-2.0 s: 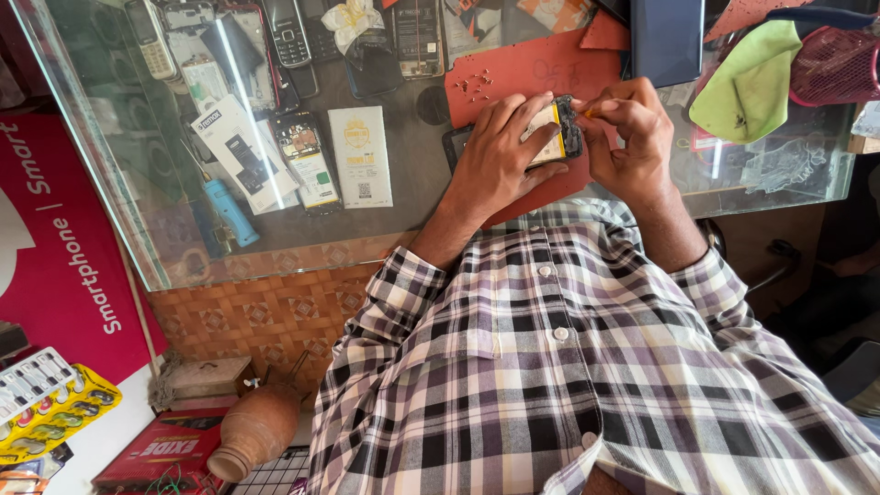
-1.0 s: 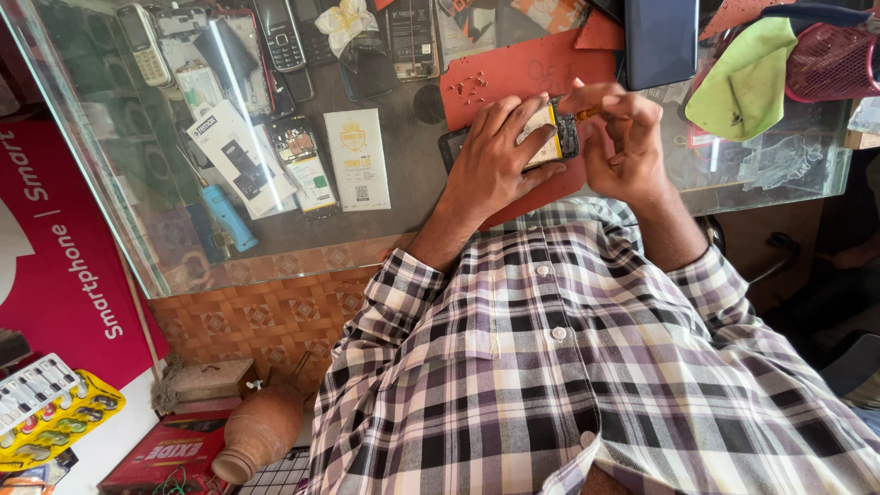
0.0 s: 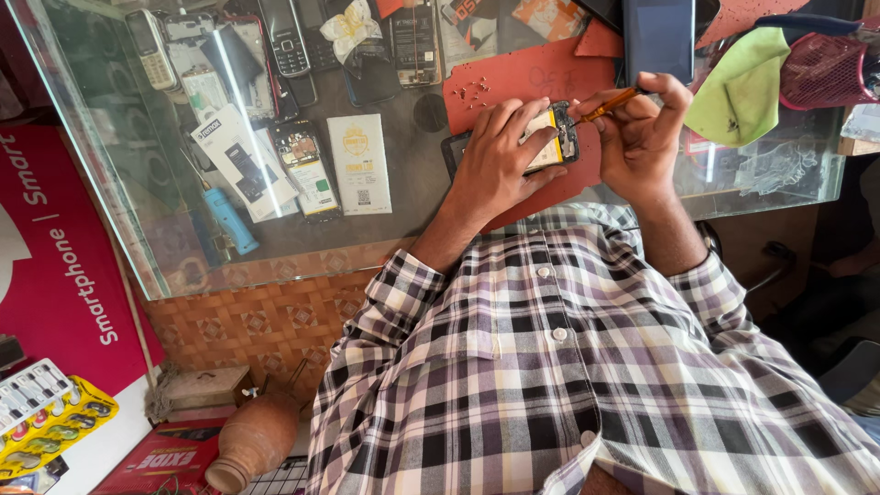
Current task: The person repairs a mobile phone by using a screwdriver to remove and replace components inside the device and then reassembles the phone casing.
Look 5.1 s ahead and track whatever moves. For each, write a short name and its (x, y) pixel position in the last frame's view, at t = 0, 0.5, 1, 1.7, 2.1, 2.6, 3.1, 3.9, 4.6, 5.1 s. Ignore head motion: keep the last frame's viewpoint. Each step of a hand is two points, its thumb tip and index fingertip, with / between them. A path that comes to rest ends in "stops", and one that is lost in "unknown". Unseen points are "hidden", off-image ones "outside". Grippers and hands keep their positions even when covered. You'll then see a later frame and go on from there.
orange precision screwdriver: (610, 104) (660, 94) (669, 98) (642, 95) (639, 98) (624, 96) (587, 113) (597, 99) (594, 100) (608, 94)
left hand: (565, 171)/(552, 129) (572, 122)/(570, 120) (556, 118)/(559, 103) (551, 131)/(542, 125) (559, 114)/(553, 109) (566, 120)/(559, 114) (512, 97)/(511, 94) (566, 176)/(549, 118) stops
right hand: (598, 116)/(640, 84) (640, 103)/(707, 75) (648, 105)/(722, 68) (621, 107)/(687, 76) (618, 109)/(684, 75) (605, 110)/(664, 77) (574, 116)/(600, 105) (581, 109)/(612, 77) (584, 112)/(610, 82) (601, 102)/(638, 71)

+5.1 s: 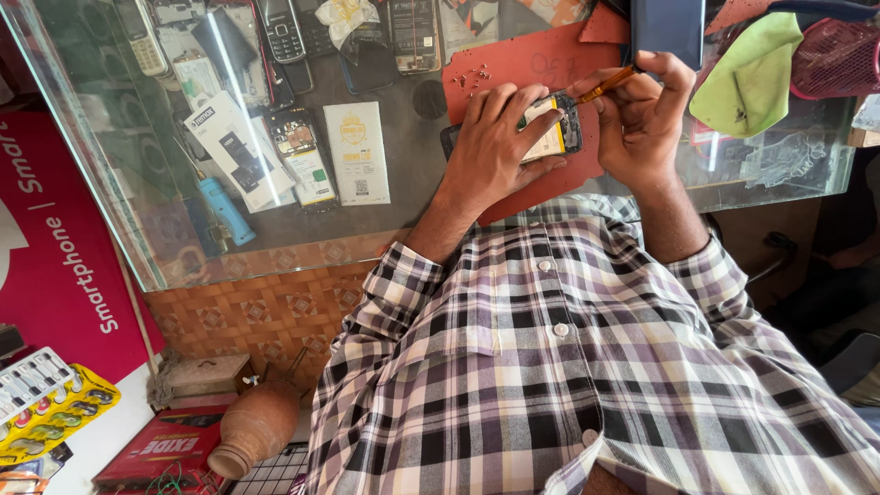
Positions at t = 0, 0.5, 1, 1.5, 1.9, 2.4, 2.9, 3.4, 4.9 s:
orange precision screwdriver: (608, 85) (620, 98) (597, 123) (587, 130) (588, 130) (592, 126) (600, 113) (604, 85) (584, 89)
left hand: (564, 164)/(552, 112) (565, 161)/(552, 112) (566, 161)/(553, 109) (567, 161)/(549, 113) (568, 163)/(549, 115) (563, 162)/(554, 110) (568, 160)/(545, 93) (565, 171)/(549, 102) (564, 172)/(546, 106)
right hand: (600, 93)/(639, 61) (607, 112)/(657, 74) (591, 126)/(621, 108) (590, 131)/(604, 122) (591, 133)/(603, 122) (577, 131)/(601, 119) (592, 121)/(624, 98) (595, 97)/(633, 66) (574, 102)/(603, 70)

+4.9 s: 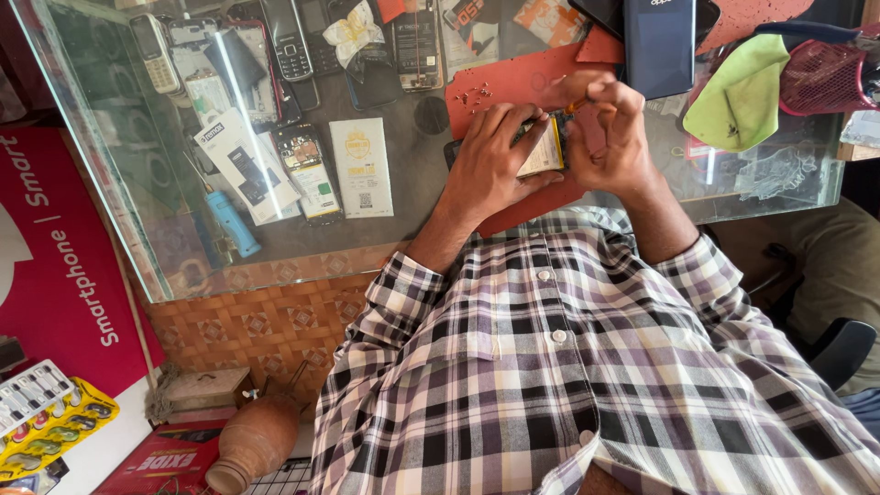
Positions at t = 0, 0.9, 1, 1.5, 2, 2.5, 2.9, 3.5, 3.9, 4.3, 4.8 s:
orange precision screwdriver: (577, 104) (579, 106) (592, 90) (627, 89) (653, 101) (635, 102) (636, 101) (638, 101) (626, 91) (618, 92) (582, 107)
left hand: (560, 184)/(542, 120) (562, 183)/(543, 121) (561, 182)/(544, 120) (558, 119)/(550, 115) (551, 104)/(547, 97) (540, 111)/(541, 104) (554, 108)/(548, 105) (563, 104)/(560, 104) (559, 104)/(555, 97) (541, 101)/(532, 95) (491, 104)/(487, 97)
right hand: (568, 117)/(595, 87) (578, 115)/(603, 78) (571, 108)/(612, 64) (615, 100)/(667, 70) (638, 107)/(694, 81) (620, 112)/(671, 81) (622, 110)/(675, 78) (622, 111)/(677, 77) (609, 106)/(670, 63) (603, 105)/(658, 66) (570, 110)/(598, 94)

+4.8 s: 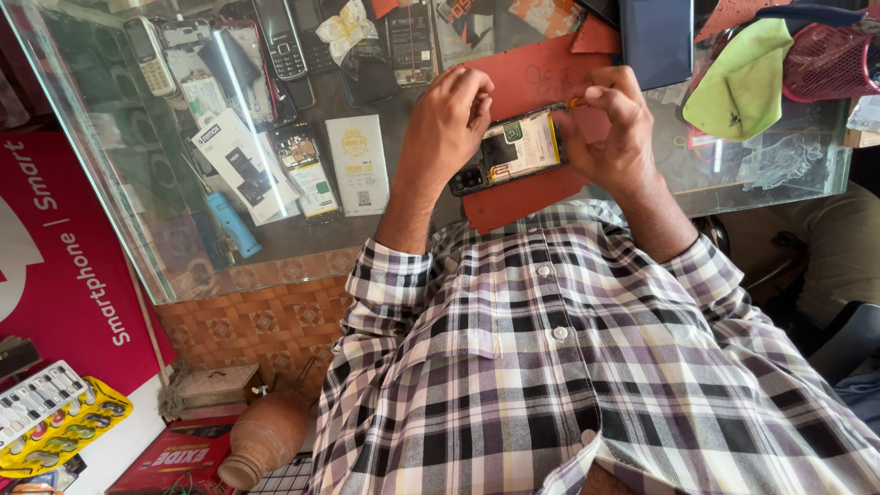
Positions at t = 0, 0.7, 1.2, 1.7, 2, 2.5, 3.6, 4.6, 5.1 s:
orange precision screwdriver: (579, 100) (584, 89) (586, 84) (582, 90) (576, 102) (575, 101) (588, 84) (625, 91) (627, 92)
left hand: (487, 98)/(482, 91) (497, 91)/(491, 88) (480, 118)/(462, 94) (473, 88)/(461, 89) (487, 115)/(467, 96) (477, 103)/(461, 95) (492, 110)/(485, 100) (489, 114)/(482, 110) (504, 133)/(483, 111)
right hand: (567, 103)/(594, 86) (573, 95)/(597, 67) (576, 89)/(599, 61) (573, 92)/(597, 68) (575, 113)/(588, 97) (570, 110)/(584, 92) (579, 94)/(609, 60) (604, 102)/(662, 69) (608, 101)/(674, 66)

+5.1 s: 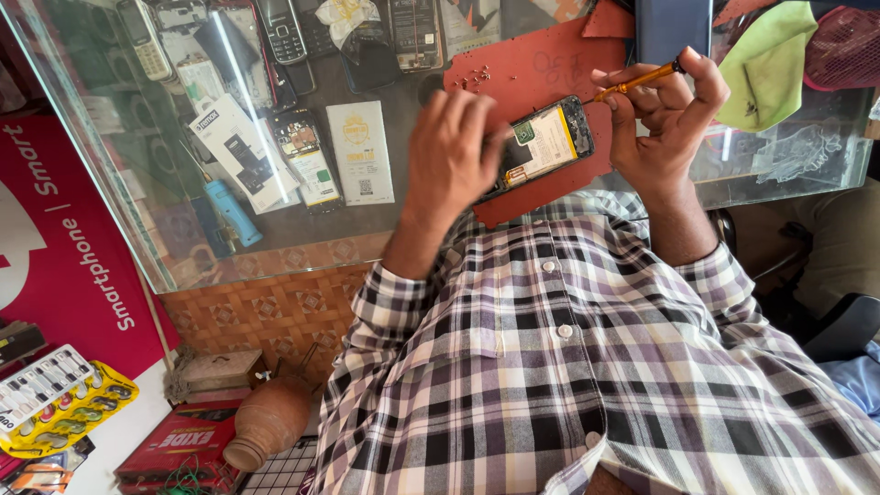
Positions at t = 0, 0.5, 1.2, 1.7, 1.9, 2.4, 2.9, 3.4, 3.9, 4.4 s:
orange precision screwdriver: (635, 84) (617, 82) (628, 104) (600, 106) (600, 101) (599, 97) (622, 83) (608, 85) (602, 89) (602, 91)
left hand: (507, 126)/(485, 103) (549, 180)/(540, 126) stops
right hand: (615, 93)/(685, 57) (601, 93)/(648, 67) (610, 116)/(663, 93) (594, 118)/(621, 101) (592, 108)/(615, 89) (588, 116)/(626, 86) (609, 97)/(663, 61) (597, 98)/(639, 65) (583, 90)/(624, 67) (585, 93)/(622, 73)

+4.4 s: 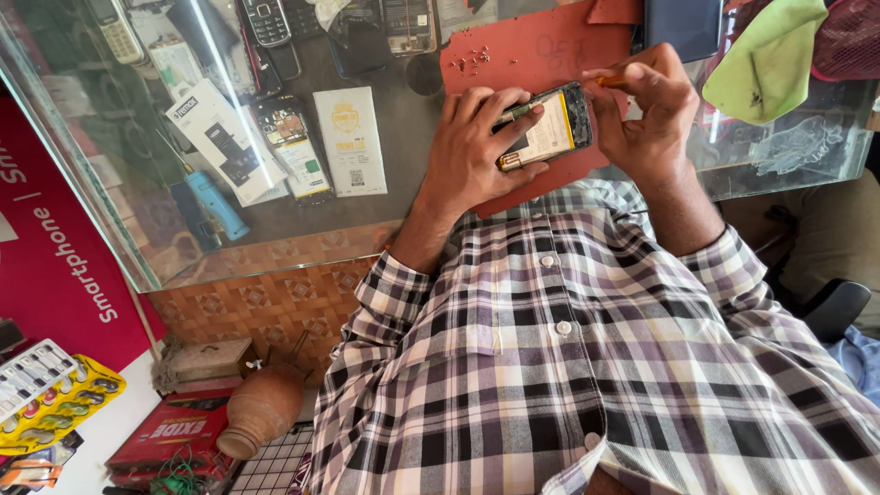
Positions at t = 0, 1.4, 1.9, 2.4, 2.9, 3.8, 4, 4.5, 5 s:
black smartphone with exposed battery: (525, 133) (530, 131) (529, 122) (522, 99) (503, 102) (507, 99) (507, 103) (505, 113) (486, 103)
orange precision screwdriver: (610, 80) (620, 72) (647, 80) (656, 93) stops
left hand: (547, 168)/(536, 113) (548, 165)/(539, 95) (546, 150)/(504, 89) (521, 107)/(500, 66) (533, 112)/(474, 63) (561, 124)/(489, 67) (560, 124)/(489, 70) (554, 118)/(490, 87) (528, 112)/(463, 76)
right hand: (590, 81)/(633, 61) (601, 76)/(651, 47) (665, 104)/(659, 83) (555, 176)/(544, 121) (566, 179)/(548, 143) (559, 169)/(549, 171) (558, 171)/(549, 169) (538, 164)/(556, 159) (541, 156)/(534, 159)

